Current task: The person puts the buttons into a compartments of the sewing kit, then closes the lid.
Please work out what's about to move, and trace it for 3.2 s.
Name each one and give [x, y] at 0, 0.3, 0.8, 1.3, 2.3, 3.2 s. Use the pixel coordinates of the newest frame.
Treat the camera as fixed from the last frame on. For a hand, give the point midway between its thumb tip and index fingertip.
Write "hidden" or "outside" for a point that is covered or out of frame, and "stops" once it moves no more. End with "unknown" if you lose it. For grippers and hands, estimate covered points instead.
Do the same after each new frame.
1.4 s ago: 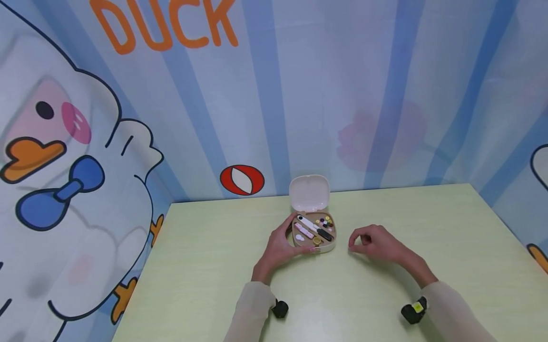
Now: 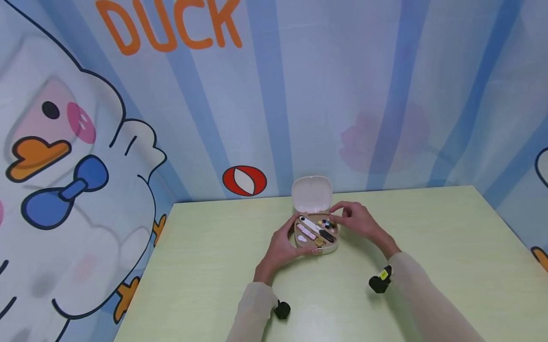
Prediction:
right hand: [325, 212] [329, 203] [324, 185] [325, 194] [322, 227] [322, 229]

